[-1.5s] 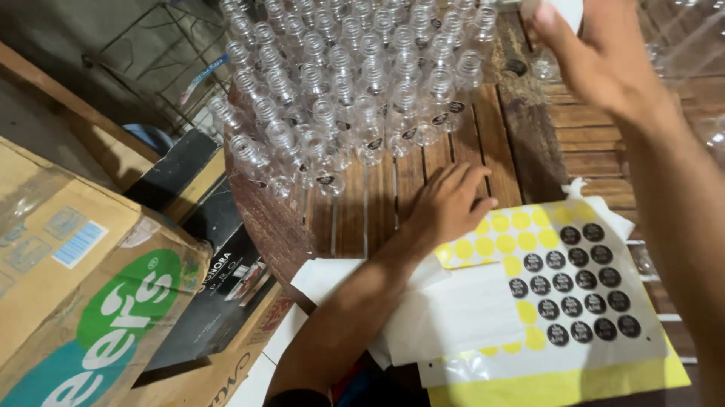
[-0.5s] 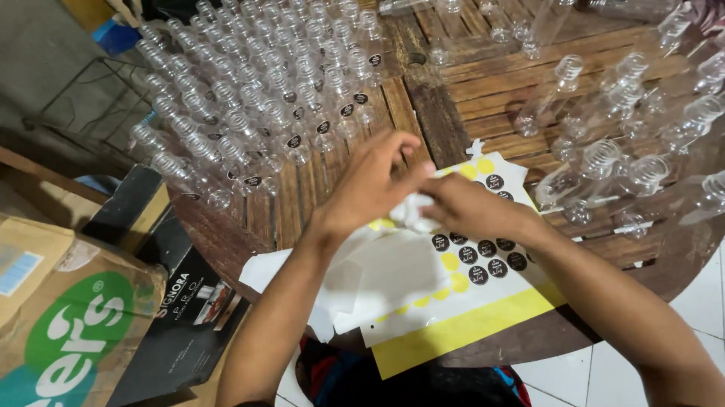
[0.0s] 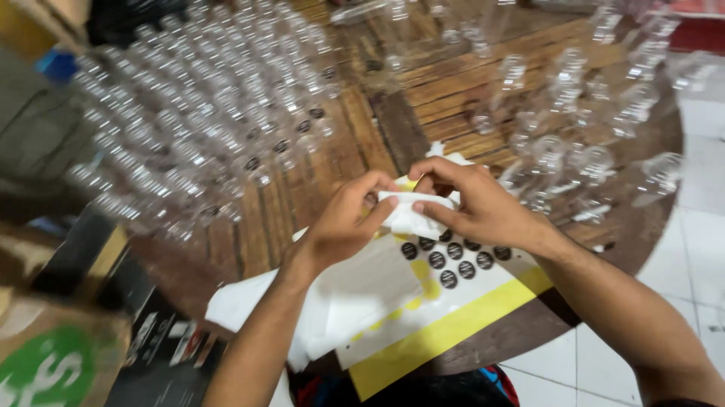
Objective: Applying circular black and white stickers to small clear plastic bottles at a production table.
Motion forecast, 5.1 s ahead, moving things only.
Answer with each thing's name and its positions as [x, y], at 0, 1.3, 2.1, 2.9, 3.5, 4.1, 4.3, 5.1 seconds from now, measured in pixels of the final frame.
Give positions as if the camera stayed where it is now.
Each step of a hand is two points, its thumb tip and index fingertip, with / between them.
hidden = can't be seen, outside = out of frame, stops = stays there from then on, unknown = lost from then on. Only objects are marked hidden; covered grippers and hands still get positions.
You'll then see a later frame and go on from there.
crumpled white tissue: [412, 213] [464, 260] [395, 156] stops
clear plastic bottle: [530, 170] [430, 155] [346, 200] [347, 213] [348, 213] [347, 212] [346, 213] [328, 198]
left hand: [398, 203]/[397, 189] [432, 178]/[417, 145] [357, 224]/[342, 188] [361, 237]/[351, 199] [361, 234]/[354, 204] [360, 234]/[355, 207] [361, 233]/[356, 208] [348, 215]/[331, 193]
right hand: [415, 207]/[406, 185] [464, 240]/[451, 238] [423, 213]/[403, 204] [421, 230]/[392, 218] [421, 228]/[395, 219] [417, 228]/[394, 218] [418, 231]/[396, 221] [413, 213]/[401, 205]

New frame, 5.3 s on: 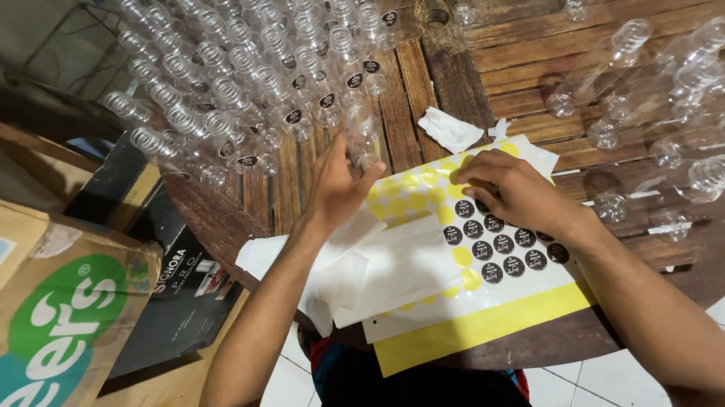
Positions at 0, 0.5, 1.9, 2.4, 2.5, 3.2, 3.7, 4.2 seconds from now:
yellow and white sticker sheet: [470, 258] [470, 258] [494, 250] [495, 250] [495, 248] [500, 239] stops
left hand: [384, 167]/[363, 146] [380, 188]/[348, 153] [454, 190]/[446, 171] [460, 216]/[450, 180] [463, 216]/[451, 180] [463, 206]/[450, 172] [453, 199]/[448, 174] [432, 197]/[446, 174]
right hand: [463, 191]/[454, 183] [463, 189]/[458, 182] [472, 240]/[475, 227] [479, 239]/[475, 222] [477, 240]/[474, 221] [461, 224]/[468, 216] [454, 211]/[467, 225] [456, 214]/[459, 228]

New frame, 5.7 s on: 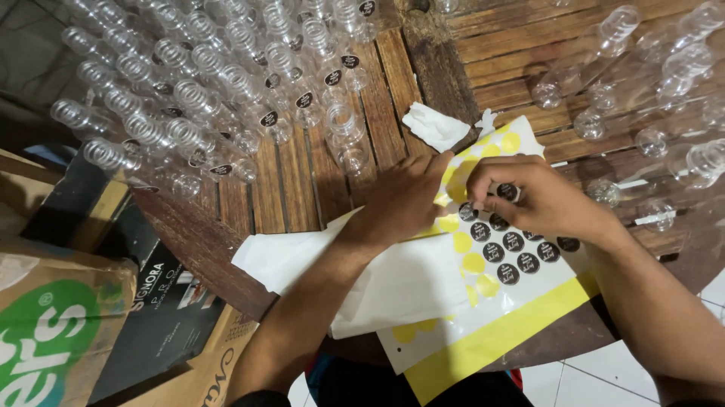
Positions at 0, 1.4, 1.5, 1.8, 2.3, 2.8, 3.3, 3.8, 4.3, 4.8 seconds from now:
clear plastic bottle: [347, 139] [347, 139] [347, 139] [358, 137] [380, 144] stops
round black and white sticker: [506, 192] [372, 175] [375, 174] [386, 170] [383, 178] [379, 174] [380, 169] stops
left hand: [442, 211]/[448, 157] [327, 162]/[304, 136] [341, 159]/[303, 120] [355, 124]/[356, 99] [371, 143]/[367, 108] [358, 151]/[366, 110] [364, 153]/[364, 114] [363, 155]/[366, 112] [358, 151]/[363, 108] [356, 151]/[365, 112]
right hand: [474, 208]/[476, 207] [387, 172]/[403, 166] [390, 171]/[407, 166] [404, 172]/[428, 168] [398, 176]/[434, 173] [396, 171]/[437, 170] stops

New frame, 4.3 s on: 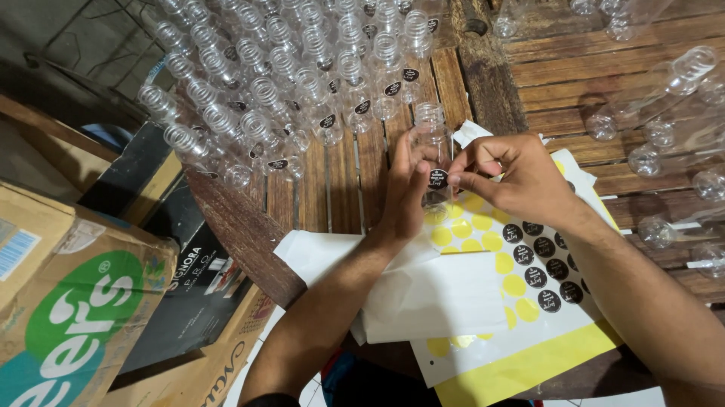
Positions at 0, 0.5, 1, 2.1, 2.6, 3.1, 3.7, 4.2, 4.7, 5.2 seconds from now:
left hand: [422, 161]/[421, 121] [417, 161]/[421, 125] [422, 164]/[425, 127] [429, 166]/[427, 126] [430, 167]/[426, 126] [431, 167]/[427, 125] [435, 167]/[425, 126] [454, 177]/[419, 126] [428, 168]/[418, 128] [412, 159]/[423, 128]
right hand: [449, 181]/[500, 185] [448, 181]/[498, 187] [447, 182]/[498, 188] [444, 179]/[497, 185] [443, 180]/[496, 186] [443, 179]/[496, 187] [445, 180]/[496, 186] [473, 163]/[513, 167] [462, 165]/[484, 164] [417, 192]/[422, 178]

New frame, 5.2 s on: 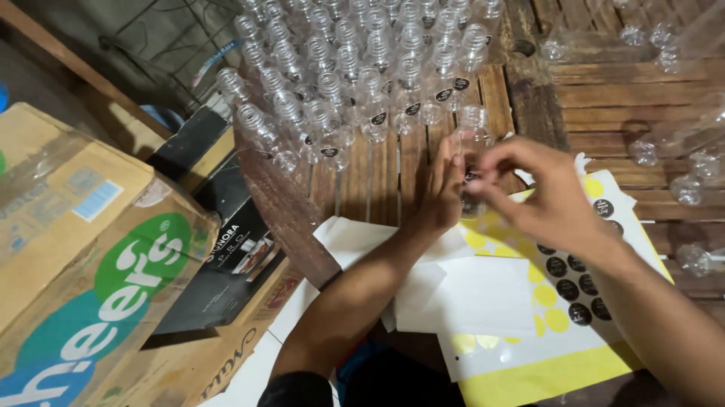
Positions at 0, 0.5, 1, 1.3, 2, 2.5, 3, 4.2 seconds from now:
clear plastic bottle: [472, 161] [476, 142] [475, 174] [465, 157] [457, 152] [458, 154] [457, 154] [472, 150]
clear plastic bottle with black sticker: [326, 138] [324, 130] [343, 160] [440, 144] [496, 153] [495, 153] [495, 152] [356, 155]
round black and white sticker: [470, 179] [473, 176] [476, 174] [464, 157] [453, 162] [457, 166] [456, 166] hidden
left hand: [461, 158]/[471, 133] [467, 150]/[469, 144] [459, 147]/[464, 161] [445, 132]/[462, 130] [436, 137]/[464, 133] [439, 140]/[463, 135] [439, 142]/[460, 135] [453, 147]/[462, 134]
right hand: [468, 186]/[475, 173] [313, 118]/[309, 106] [326, 116]/[337, 119] [453, 67]/[432, 61] [512, 91]/[493, 93] [511, 91]/[493, 91] [509, 91]/[491, 92] [343, 115]/[338, 112]

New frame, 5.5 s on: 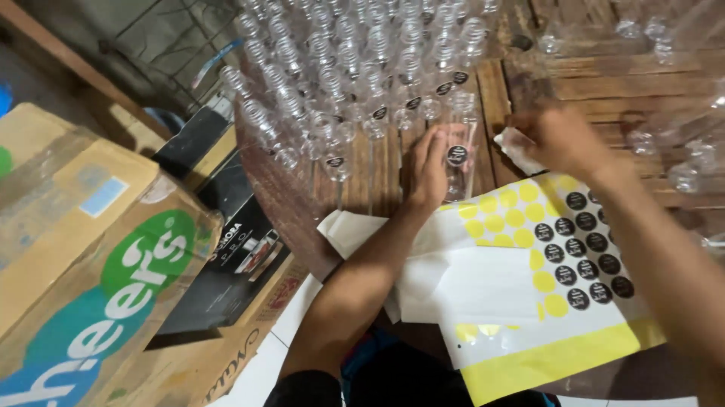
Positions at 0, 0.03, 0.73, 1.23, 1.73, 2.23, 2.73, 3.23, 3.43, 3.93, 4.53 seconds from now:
crumpled white tissue: [517, 148] [516, 147] [450, 180] [461, 164] [483, 134] [465, 168] [484, 161] [491, 165] [473, 193] [461, 207] [516, 155]
clear plastic bottle: [459, 149] [460, 149] [455, 142] [468, 147] [470, 156] [465, 153] [474, 154] [479, 157] [474, 149] [456, 144] [459, 146]
round black and white sticker: [457, 155] [457, 155] [452, 149] [468, 154] [463, 160] [453, 157] [460, 165] [469, 169] [463, 166] [445, 149] [444, 148]
left hand: [440, 131]/[461, 131] [439, 132]/[458, 133] [441, 128]/[456, 117] [457, 133]/[466, 122] [458, 136]/[470, 133] [453, 132]/[474, 135] [453, 133]/[480, 144] [460, 145]/[487, 149] [458, 142]/[489, 162] [432, 125]/[464, 115] [441, 126]/[475, 120]
right hand: [518, 139]/[506, 131] [510, 147]/[504, 132] [462, 191]/[448, 178] [464, 189]/[453, 176] [490, 167]/[475, 149] [485, 197]/[463, 180] [513, 175]/[474, 174] [496, 209]/[477, 187] [501, 223]/[478, 200] [481, 235]/[458, 219] [523, 140]/[520, 125]

